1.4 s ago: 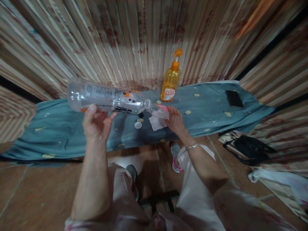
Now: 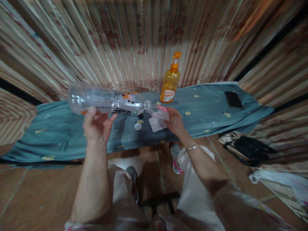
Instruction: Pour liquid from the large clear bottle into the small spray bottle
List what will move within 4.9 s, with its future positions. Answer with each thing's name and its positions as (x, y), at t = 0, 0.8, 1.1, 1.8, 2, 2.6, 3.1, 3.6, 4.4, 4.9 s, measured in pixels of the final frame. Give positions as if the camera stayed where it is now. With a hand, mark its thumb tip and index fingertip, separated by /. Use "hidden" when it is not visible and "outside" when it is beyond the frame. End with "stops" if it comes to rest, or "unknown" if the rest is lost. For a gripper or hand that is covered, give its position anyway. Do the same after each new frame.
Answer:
large clear plastic bottle with orange label: (108, 101) (108, 101) (108, 101) (108, 102) (109, 102) (111, 103) (113, 103) (123, 104) (113, 106) (112, 108)
left hand: (96, 108)/(97, 108) (96, 107)/(97, 108) (97, 107)/(97, 107) (96, 107)/(97, 107) (96, 107)/(96, 108) (96, 107)/(97, 108) (98, 107)/(99, 108) (107, 108)/(108, 110) (98, 111)/(104, 110) (97, 113)/(103, 113)

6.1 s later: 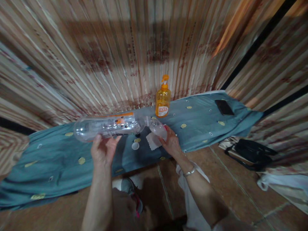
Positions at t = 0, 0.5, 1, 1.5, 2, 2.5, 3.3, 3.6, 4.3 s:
large clear plastic bottle with orange label: (110, 126) (111, 122) (109, 124) (107, 126) (106, 127) (104, 127) stops
left hand: (102, 132)/(100, 129) (103, 128)/(98, 122) (103, 130)/(98, 125) (103, 133)/(96, 125) (103, 132)/(97, 124) (101, 135)/(100, 134) (100, 134)/(99, 136) unknown

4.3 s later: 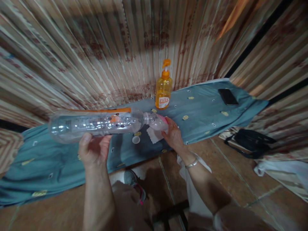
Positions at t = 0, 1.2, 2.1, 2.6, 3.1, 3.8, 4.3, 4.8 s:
large clear plastic bottle with orange label: (99, 124) (97, 124) (94, 125) (93, 125) (93, 124) (92, 124) (94, 124) (99, 125)
left hand: (94, 130)/(93, 126) (96, 131)/(88, 124) (95, 132)/(88, 126) (95, 133)/(90, 131) (95, 132)/(91, 136) (95, 131)/(91, 134) (94, 132)/(94, 135) (95, 132)/(95, 137)

